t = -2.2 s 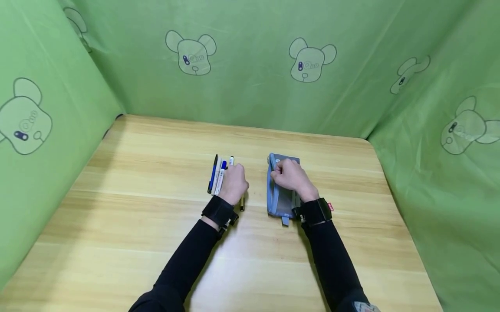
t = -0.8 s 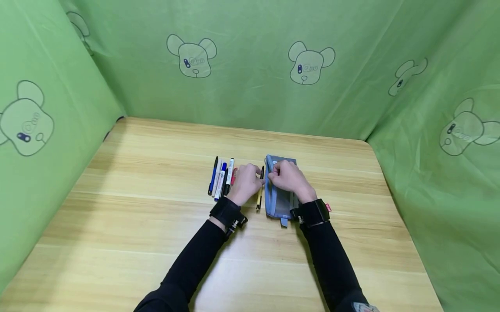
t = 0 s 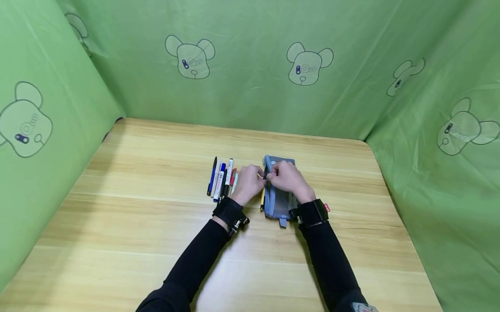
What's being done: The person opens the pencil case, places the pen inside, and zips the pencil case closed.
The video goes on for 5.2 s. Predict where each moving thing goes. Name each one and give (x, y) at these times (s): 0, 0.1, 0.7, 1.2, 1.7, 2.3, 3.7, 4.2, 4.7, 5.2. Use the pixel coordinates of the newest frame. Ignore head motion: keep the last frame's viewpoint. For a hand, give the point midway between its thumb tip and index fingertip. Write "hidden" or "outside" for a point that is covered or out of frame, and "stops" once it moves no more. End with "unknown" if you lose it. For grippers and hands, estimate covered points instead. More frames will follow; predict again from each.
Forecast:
left hand: (267, 179) (266, 180) (266, 182) (266, 183) (266, 186) (271, 199) (268, 203) (267, 192) (256, 177) (241, 180)

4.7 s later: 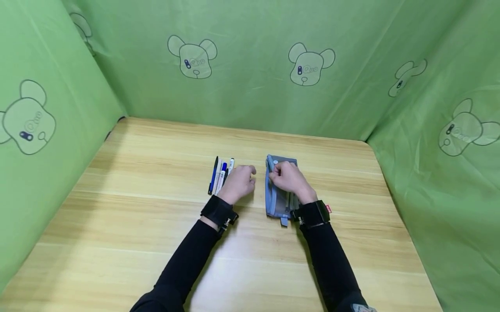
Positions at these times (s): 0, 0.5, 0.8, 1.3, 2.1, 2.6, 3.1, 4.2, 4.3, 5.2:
pale green pen: hidden hidden hidden (239, 188) (245, 187) (253, 188) (257, 190) (265, 191) (266, 191) hidden
left hand: (257, 176) (242, 180) (241, 180) (240, 180) (247, 180) (258, 181) (264, 177) (266, 180) (266, 180) (269, 190)

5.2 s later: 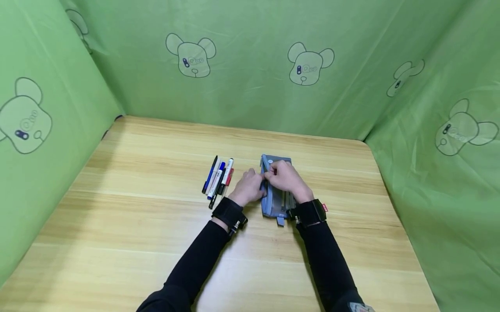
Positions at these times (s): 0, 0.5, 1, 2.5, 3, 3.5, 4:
right hand: (272, 176) (272, 176) (272, 176) (275, 175) (274, 175) (274, 179) (280, 185)

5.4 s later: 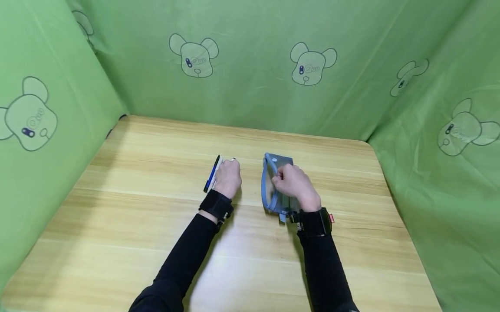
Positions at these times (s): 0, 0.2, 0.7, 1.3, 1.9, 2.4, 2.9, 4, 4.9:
red-capped clear pen: hidden hidden (238, 174) (238, 175) (242, 177) (250, 184) (257, 185) (267, 185) hidden
left hand: (238, 174) (238, 173) (239, 179) (239, 175) (243, 179) (255, 172) (261, 171) (269, 172) (273, 178)

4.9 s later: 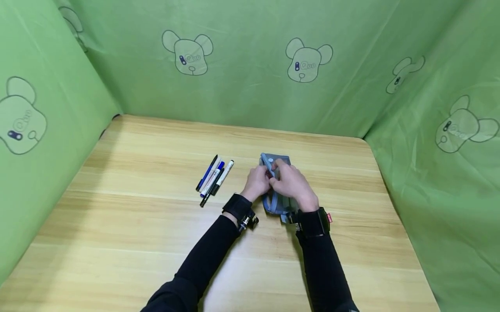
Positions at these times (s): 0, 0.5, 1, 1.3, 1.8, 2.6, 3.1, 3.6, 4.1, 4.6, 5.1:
white marker with black cap: (223, 178) (223, 178) (223, 178) (223, 178) (223, 178) (223, 178) (223, 178) (223, 178) (224, 174) (226, 170) (227, 166)
left hand: (270, 177) (271, 183) (271, 186) (271, 185) (272, 185) (272, 187) (269, 186) (266, 177) (251, 171) (240, 170) (231, 171)

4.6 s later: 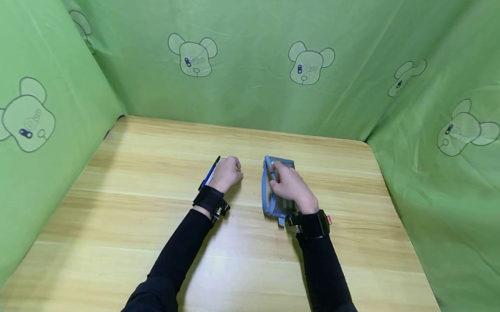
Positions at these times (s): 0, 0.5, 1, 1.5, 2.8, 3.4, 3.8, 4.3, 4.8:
white marker with black cap: (231, 169) (233, 164) (235, 182) (244, 177) (240, 158) (244, 170) (254, 178) (260, 184) (266, 186)
left hand: (243, 170) (234, 171) (236, 175) (239, 176) (238, 168) (246, 178) (254, 185) (260, 191) (266, 193)

